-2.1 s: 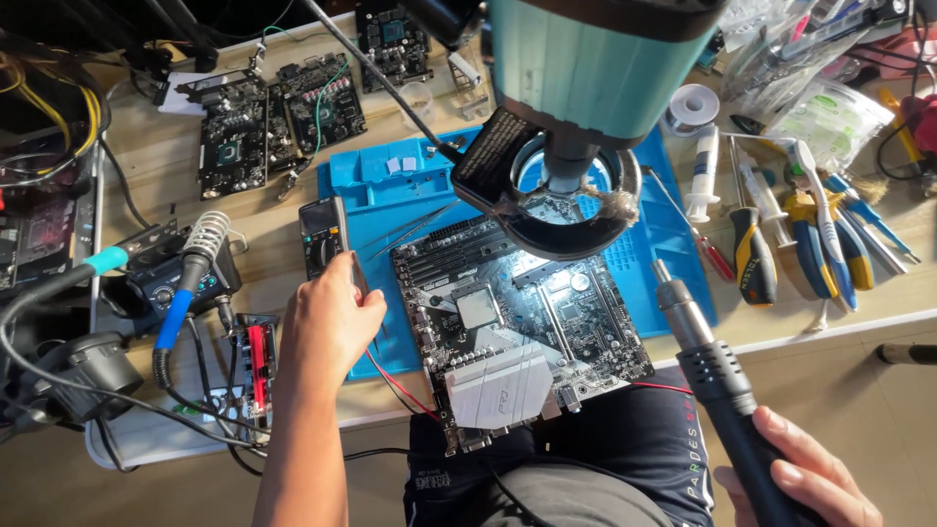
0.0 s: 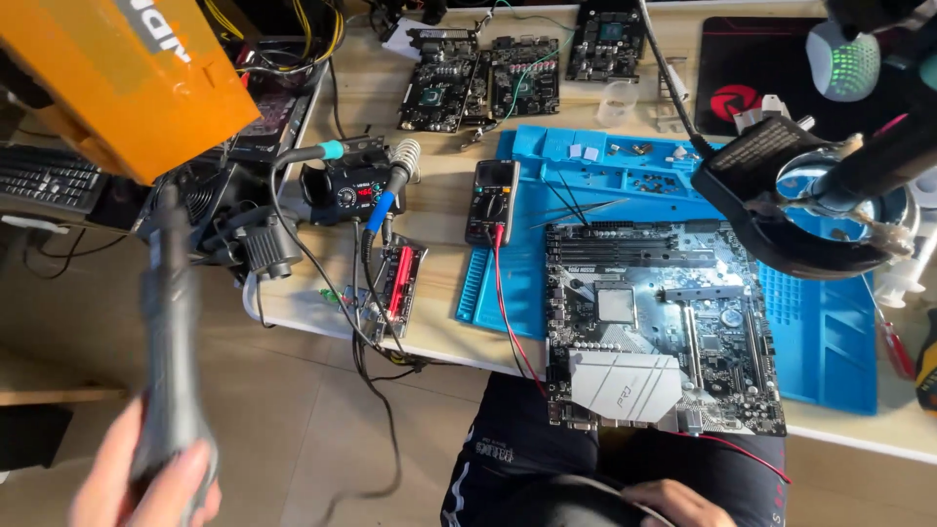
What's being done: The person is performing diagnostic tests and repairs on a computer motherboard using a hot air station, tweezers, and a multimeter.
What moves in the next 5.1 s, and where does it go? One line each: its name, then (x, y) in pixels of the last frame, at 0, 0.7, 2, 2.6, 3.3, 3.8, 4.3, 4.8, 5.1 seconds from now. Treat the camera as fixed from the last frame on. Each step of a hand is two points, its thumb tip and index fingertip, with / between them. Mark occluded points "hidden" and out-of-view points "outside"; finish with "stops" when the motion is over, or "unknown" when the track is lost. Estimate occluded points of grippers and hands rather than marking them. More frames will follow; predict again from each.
black hot air gun handle: hidden (311, 168) (332, 207) stops
metal tweezers: (583, 206) (583, 206) (583, 206) (583, 206) (583, 206) (583, 206) (595, 198) (607, 191) (612, 191)
right hand: (638, 517)/(622, 496) (733, 476)/(785, 454) (759, 495)/(778, 487) outside/(686, 499) unknown

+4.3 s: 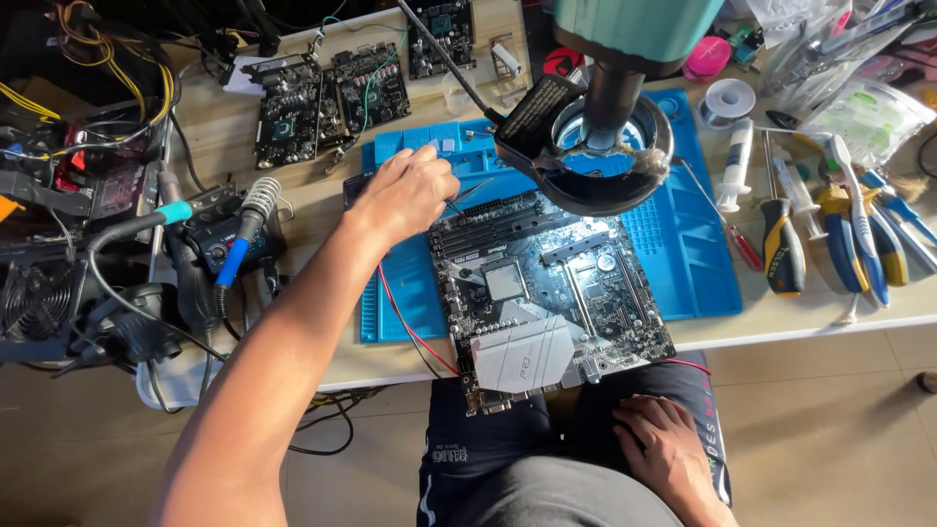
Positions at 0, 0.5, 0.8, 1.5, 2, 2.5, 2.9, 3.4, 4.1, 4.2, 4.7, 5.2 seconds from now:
metal tweezers: (463, 192) (468, 183) (472, 182) (666, 398) (779, 394) (804, 239) (796, 170) (784, 182) stops
left hand: (433, 201)/(438, 204) (439, 189)/(442, 198) (434, 193)/(438, 196) (660, 403)/(674, 386) (765, 379)/(800, 372) (715, 443)/(724, 394) (559, 495)/(545, 511) (520, 451)/(520, 434) (615, 443)/(636, 408) (614, 458)/(602, 445) (573, 389)/(576, 389) (536, 400)/(542, 399)
right hand: (618, 428)/(616, 413) (615, 425)/(614, 412) (614, 424)/(615, 412) (695, 454)/(717, 416) (791, 375)/(772, 358) (811, 253)/(852, 278) (805, 195)/(838, 205) (806, 265)/(845, 282) (661, 429)/(652, 420) (623, 464)/(611, 448) (627, 439)/(630, 432) (626, 437)/(628, 430)

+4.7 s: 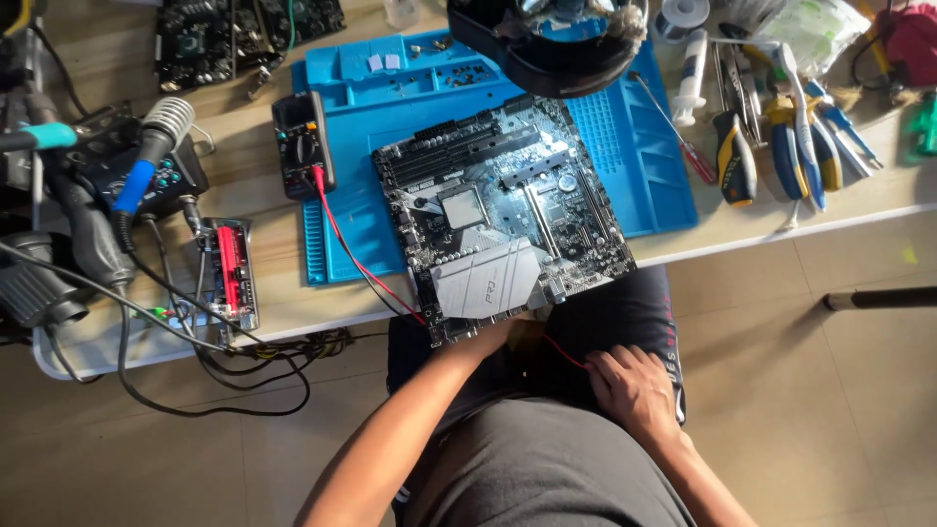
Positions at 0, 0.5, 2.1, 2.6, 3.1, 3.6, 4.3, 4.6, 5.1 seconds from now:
red multimeter probe: hidden hidden (627, 440) (615, 337) (602, 309) (576, 158) (548, 147) stops
black multimeter probe: hidden hidden (407, 385) (434, 341) (480, 328) (476, 328) (473, 323) stops
left hand: (536, 324)/(538, 326) (500, 339)/(505, 339) (417, 361)/(430, 316) (466, 331)/(463, 313) (509, 317)/(501, 302) (505, 309)/(499, 305) stops
right hand: (590, 366)/(592, 359) (589, 364)/(590, 357) (707, 415)/(688, 406) (604, 349)/(603, 325) (604, 323)/(585, 299) (573, 159)/(566, 157) (564, 132)/(562, 125) (567, 137)/(567, 129) (581, 145)/(583, 136)

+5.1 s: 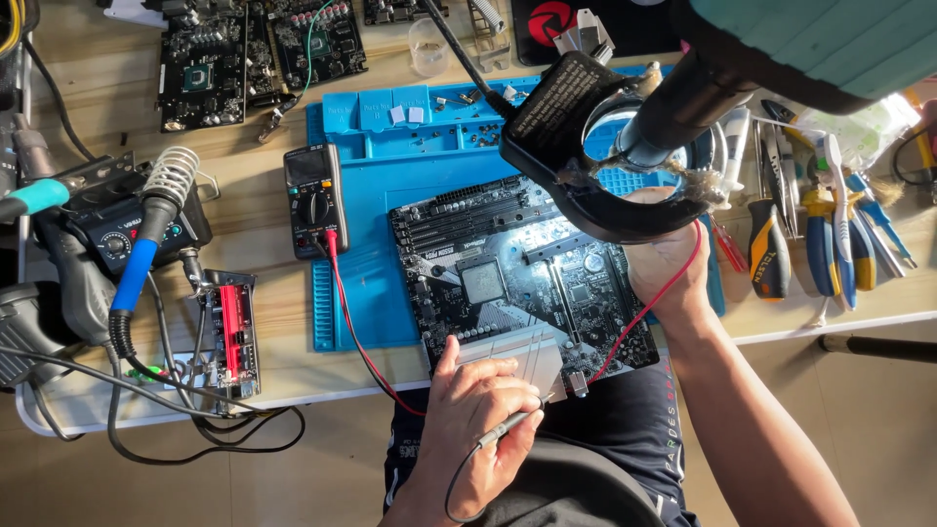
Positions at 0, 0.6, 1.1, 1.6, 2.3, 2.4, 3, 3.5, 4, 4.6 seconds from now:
black digital multimeter: (316, 201) (316, 201) (314, 195) (318, 189) (375, 404) (384, 401) (425, 500) (332, 305) (341, 177) (343, 172)
red multimeter probe: (589, 232) (585, 231) (669, 257) (573, 391) (467, 411) (459, 419) (530, 424) (617, 364) (709, 341) (746, 323)
black multimeter probe: (509, 423) (510, 427) (289, 210) (298, 193) hidden hidden hidden (296, 324) (306, 184) (311, 175)
left hand: (535, 412)/(531, 408) (538, 413)/(532, 408) (313, 226)/(279, 220) (340, 222)/(301, 227) (338, 506)/(412, 376) (354, 505)/(420, 387) outside/(444, 492) (339, 338)/(332, 293) (352, 193)/(338, 168) (371, 167)/(318, 149)
right hand: (624, 227)/(626, 216) (599, 218)/(606, 206) (657, 244)/(650, 252) (580, 435)/(565, 418) (421, 493)/(424, 460) (427, 499)/(423, 469) (511, 480)/(501, 480) (586, 429)/(589, 396) (675, 387)/(677, 365) (712, 351)/(717, 334)

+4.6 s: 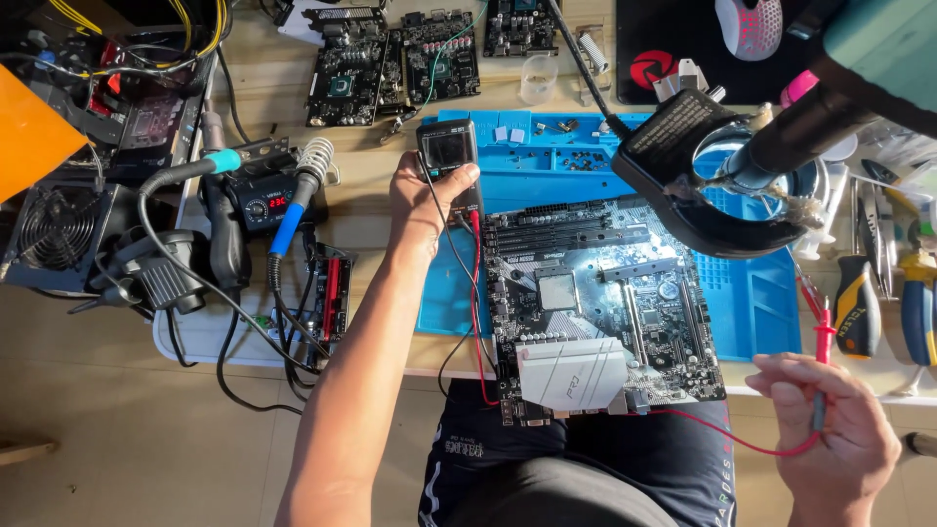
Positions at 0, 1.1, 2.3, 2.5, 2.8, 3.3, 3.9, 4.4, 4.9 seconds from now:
red multimeter probe: (821, 359) (812, 322) (714, 259) (715, 258) (677, 248) (664, 248) stops
black multimeter probe: (425, 168) (335, 237) (585, 436) (588, 432) stops
left hand: (478, 166)/(431, 148) (357, 217)/(354, 184) (621, 422)/(621, 407) stops
right hand: (782, 381)/(789, 367) (809, 361)/(810, 319) (706, 252)/(698, 242) (708, 249)/(704, 237) (690, 234)/(678, 217) (674, 235)/(673, 213) (666, 236)/(667, 219) (668, 242)/(665, 236) (672, 244)/(659, 246)

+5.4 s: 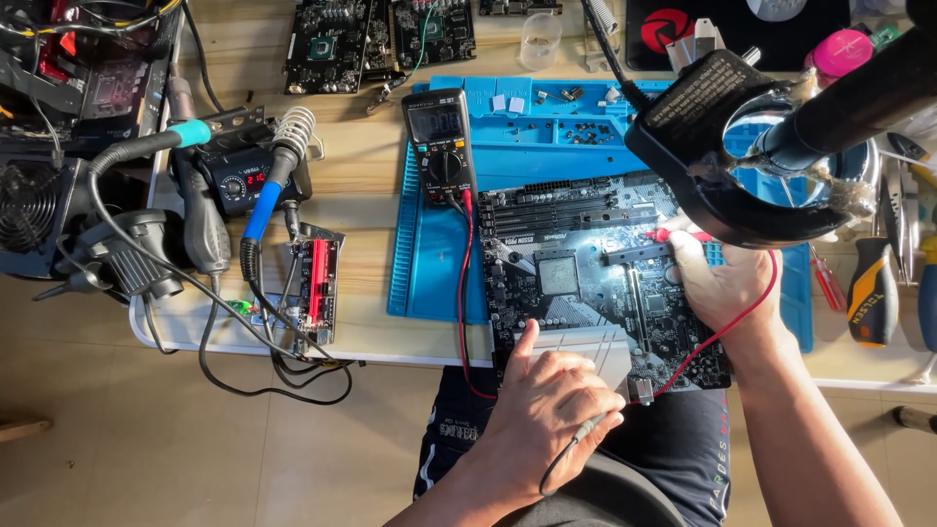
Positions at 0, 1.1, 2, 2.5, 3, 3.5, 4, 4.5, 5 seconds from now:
red multimeter probe: (676, 236) (677, 237) (791, 275) (779, 268) (778, 247) hidden hidden hidden hidden
black multimeter probe: (590, 425) (591, 424) (546, 435) (409, 307) (429, 238) stops
left hand: (619, 414)/(620, 405) (620, 413)/(621, 405) (578, 436)/(590, 405) (383, 318)/(416, 273) (419, 278)/(394, 227) (449, 294)/(409, 249) stops
right hand: (680, 229)/(667, 229) (678, 232)/(667, 232) (775, 266)/(776, 254) (783, 259)/(774, 235) (768, 268)/(758, 246) (751, 256)/(751, 242) (751, 258)/(746, 248) (748, 264)/(751, 260) (749, 266)/(749, 253)

